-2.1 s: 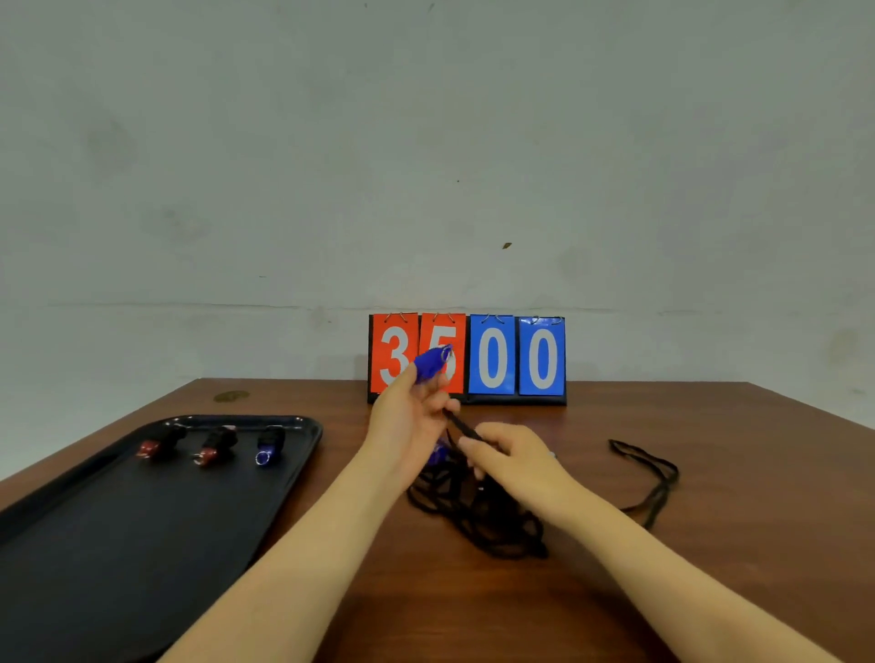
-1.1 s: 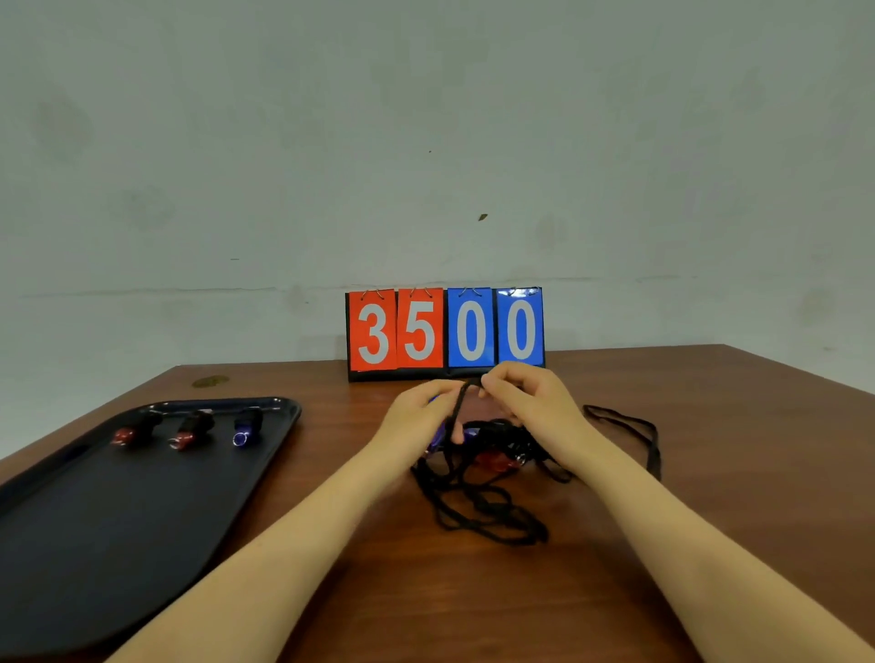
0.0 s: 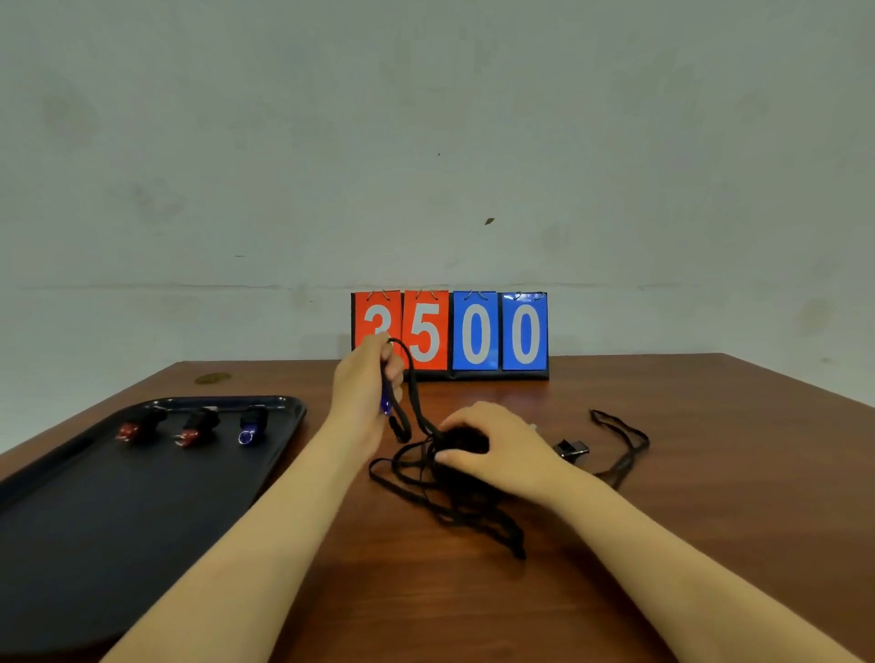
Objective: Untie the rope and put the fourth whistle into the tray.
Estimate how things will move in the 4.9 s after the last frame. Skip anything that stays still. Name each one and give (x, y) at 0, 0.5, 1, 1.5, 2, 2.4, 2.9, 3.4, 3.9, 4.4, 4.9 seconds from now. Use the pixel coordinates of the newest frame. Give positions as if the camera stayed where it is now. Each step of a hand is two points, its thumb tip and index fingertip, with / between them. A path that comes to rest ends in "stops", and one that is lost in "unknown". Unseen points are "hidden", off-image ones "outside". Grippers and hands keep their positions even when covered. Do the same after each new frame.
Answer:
blue whistle with black lanyard: (387, 401) (343, 403) (382, 466) (364, 466) (364, 466) (364, 466) (364, 466) (394, 506) (351, 464) (353, 463) (391, 479)
tangled bunch of whistles and black cords: (472, 468) (517, 425) (521, 424) (515, 422) (513, 434) (495, 448) (486, 438) (503, 439) (518, 462) (491, 467) (499, 442)
left hand: (386, 341)/(385, 359) (322, 366)/(331, 372) (407, 403)/(400, 426) (521, 427)/(514, 444) (447, 365)/(462, 395) (441, 359)/(460, 375) (482, 389)/(465, 377) (448, 366)/(457, 369) (453, 372)/(462, 392) (453, 354)/(473, 369) (398, 343)/(415, 350)
right hand: (436, 447)/(435, 426) (532, 365)/(524, 357) (547, 366)/(530, 346) (537, 363)/(522, 347) (542, 362)/(532, 342) (484, 400)/(482, 386) (486, 387)/(479, 396) (541, 361)/(539, 371) (528, 380)/(545, 370) (466, 418)/(481, 428) (486, 382)/(484, 384)

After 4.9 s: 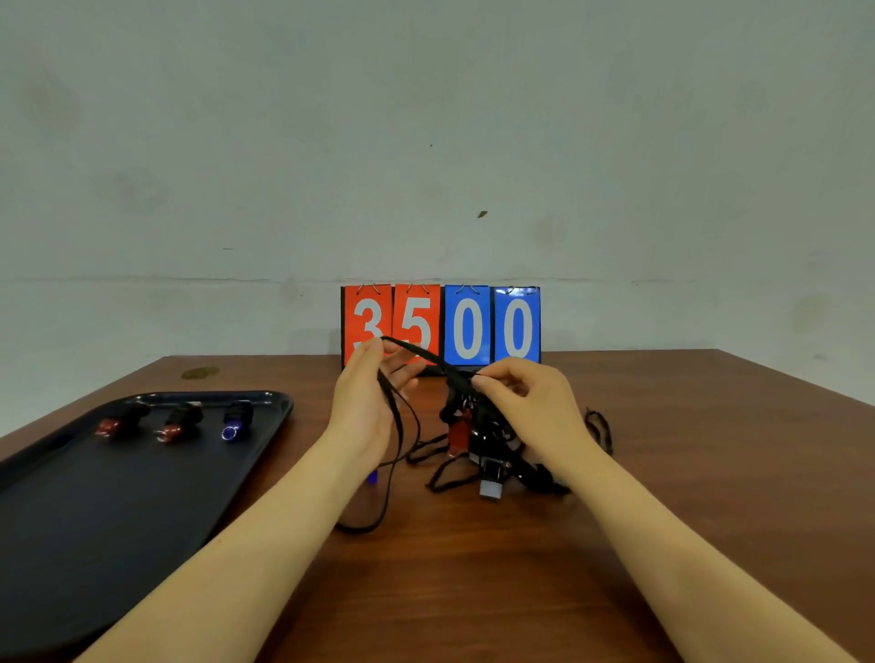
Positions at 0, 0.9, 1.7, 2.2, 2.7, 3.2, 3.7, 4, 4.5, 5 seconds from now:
tangled bunch of whistles and black cords: (485, 437) (454, 440) (443, 411) (486, 441) (476, 459) (483, 458) (484, 460) (491, 460) (483, 470) (505, 457)
left hand: (383, 337)/(400, 344) (402, 333)/(421, 326) (376, 339)/(388, 338) (454, 417)/(456, 421) (460, 393)/(470, 402) (451, 384)/(462, 403) (448, 373)/(452, 401) (435, 368)/(447, 383) (439, 358)/(457, 371) (401, 335)/(420, 361)
right hand: (472, 377)/(471, 379) (456, 397)/(452, 386) (529, 336)/(513, 345) (564, 358)/(554, 382) (457, 398)/(451, 381) (471, 380)/(469, 375) (467, 387)/(467, 381) (466, 389)/(462, 382) (471, 383)/(468, 395) (514, 355)/(510, 378)

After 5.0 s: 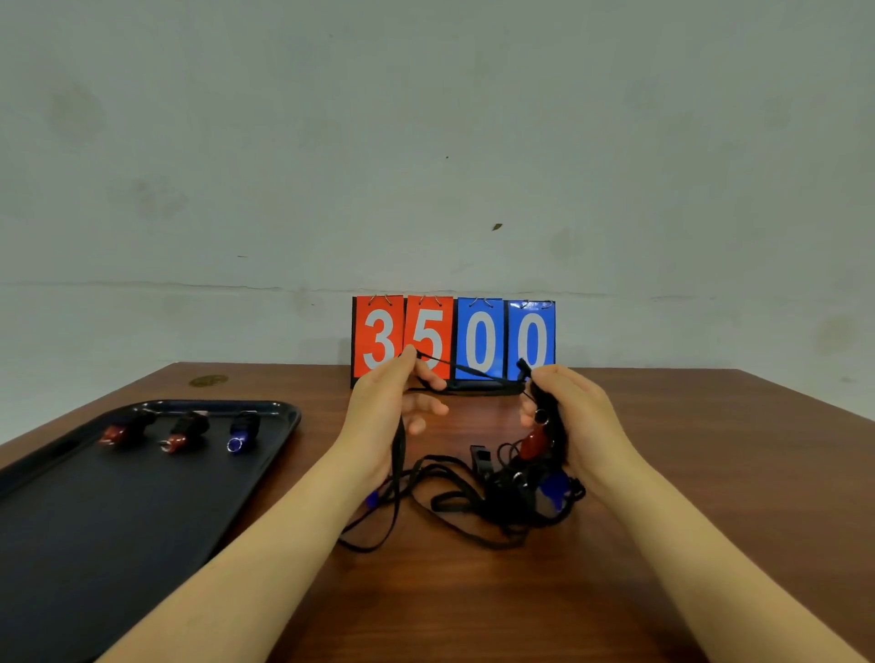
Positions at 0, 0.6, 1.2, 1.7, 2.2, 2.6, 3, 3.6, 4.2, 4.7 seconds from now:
blue whistle with black lanyard: (370, 500) (369, 498) (372, 498) (367, 495) (384, 507) (359, 481) (359, 481) (370, 503) (365, 499) (353, 475)
tangled bunch of whistles and black cords: (522, 481) (521, 479) (515, 470) (519, 478) (518, 474) (525, 482) (497, 483) (467, 478) (494, 483) (491, 494)
left hand: (415, 349)/(434, 377) (404, 348)/(432, 362) (409, 349)/(433, 364) (400, 349)/(425, 361) (432, 365)/(460, 395) (530, 425)/(544, 433) (468, 377)/(487, 406) (409, 369)/(426, 387) (405, 348)/(430, 361) (453, 392)/(474, 429)
right hand: (532, 373)/(528, 397) (513, 373)/(510, 383) (543, 360)/(528, 371) (506, 380)/(501, 402) (571, 337)/(562, 360) (574, 340)/(570, 358) (564, 348)/(561, 369) (561, 351)/(550, 372) (595, 347)/(584, 356) (525, 366)/(513, 390)

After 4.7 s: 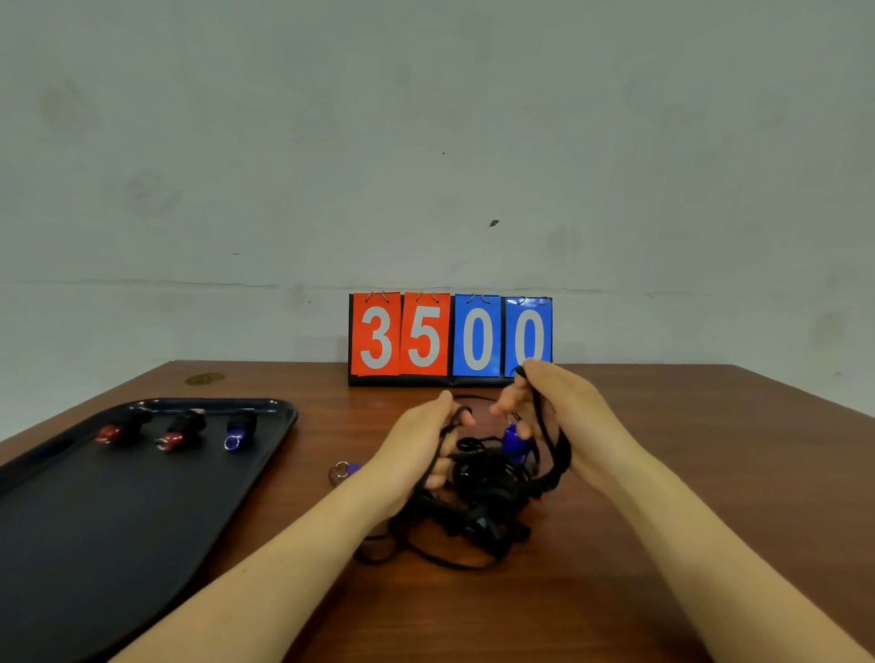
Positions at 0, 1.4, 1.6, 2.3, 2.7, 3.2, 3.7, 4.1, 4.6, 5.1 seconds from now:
blue whistle with black lanyard: (351, 472) (370, 490) (379, 490) (405, 426) (368, 403) (415, 405) (445, 417) (447, 419) (426, 388) (443, 402)
tangled bunch of whistles and black cords: (489, 489) (502, 496) (496, 520) stops
left hand: (451, 389)/(472, 425) (444, 390)/(431, 429) (432, 371)/(435, 408) (448, 394)/(426, 432) (384, 352)/(394, 374) (426, 358)/(441, 380) (456, 401)/(458, 423) (464, 398)/(480, 392) (422, 371)/(420, 359) (445, 386)/(446, 372)
right hand: (523, 362)/(511, 386) (607, 385)/(592, 404) (530, 377)/(542, 346) (584, 365)/(587, 397) (576, 375)/(556, 401) (483, 398)/(476, 369) (534, 371)/(533, 397) (544, 377)/(534, 387) (453, 432)/(447, 441) (477, 402)/(466, 416)

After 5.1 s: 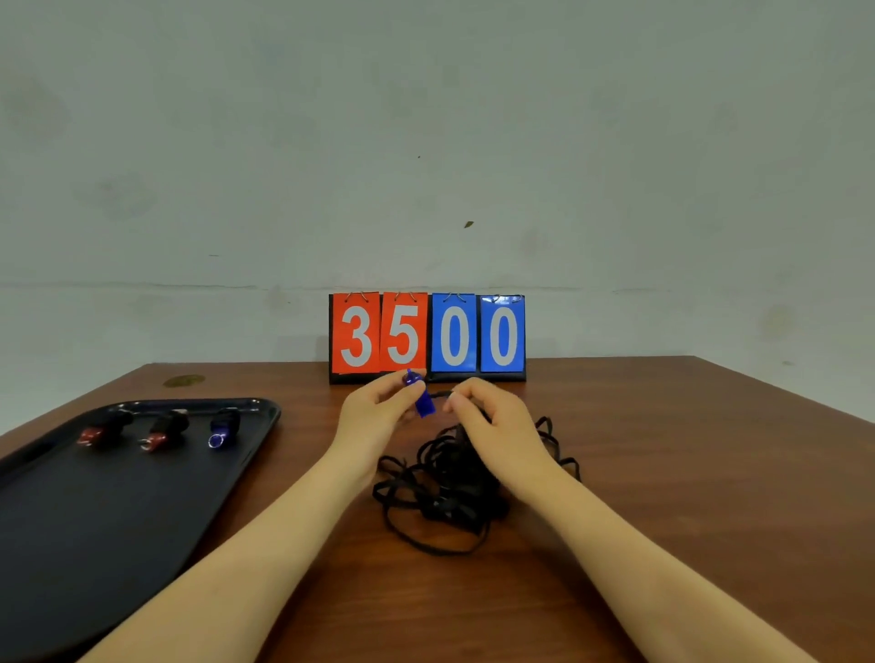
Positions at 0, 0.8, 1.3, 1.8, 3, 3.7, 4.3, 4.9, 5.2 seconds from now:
blue whistle with black lanyard: (420, 395) (443, 387) (439, 392) (439, 406) (429, 407) (452, 402) (434, 400) (456, 402) (444, 393)
left hand: (422, 381)/(423, 367) (429, 373)/(436, 366) (424, 382)/(424, 371) (437, 393)/(440, 375) (429, 396)/(433, 376) (442, 392)/(448, 377) (426, 386)/(426, 369) (443, 396)/(449, 377) (432, 388)/(435, 370)
right hand: (452, 394)/(441, 408) (440, 413)/(427, 420) (429, 425)/(419, 439) (471, 387)/(459, 407) (436, 423)/(433, 446) (463, 397)/(442, 402) (425, 428)/(417, 436) (478, 381)/(468, 404) (459, 404)/(455, 431)

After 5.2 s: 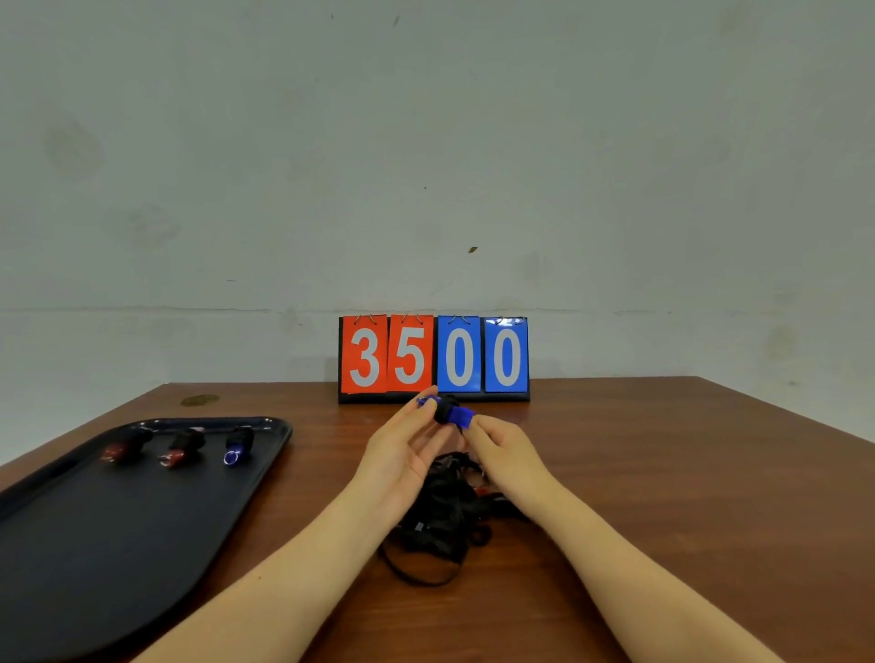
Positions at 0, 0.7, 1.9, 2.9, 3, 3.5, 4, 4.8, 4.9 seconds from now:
blue whistle with black lanyard: (448, 411) (437, 431) (437, 417) (452, 418) (447, 421) (442, 435) (431, 422) (450, 436) (450, 436)
left hand: (436, 407)/(440, 390) (437, 416)/(444, 400) (425, 413)/(427, 401) (445, 413)/(453, 389) (438, 415)/(451, 395) (430, 417)/(450, 410) (421, 406)/(435, 397) (449, 417)/(456, 405) (445, 419)/(455, 406)
right hand: (463, 422)/(459, 448) (464, 416)/(454, 426) (449, 434)/(443, 443) (468, 422)/(464, 419) (465, 426)/(460, 421) (466, 431)/(454, 428) (442, 437)/(442, 437) (462, 426)/(458, 422) (459, 427)/(456, 425)

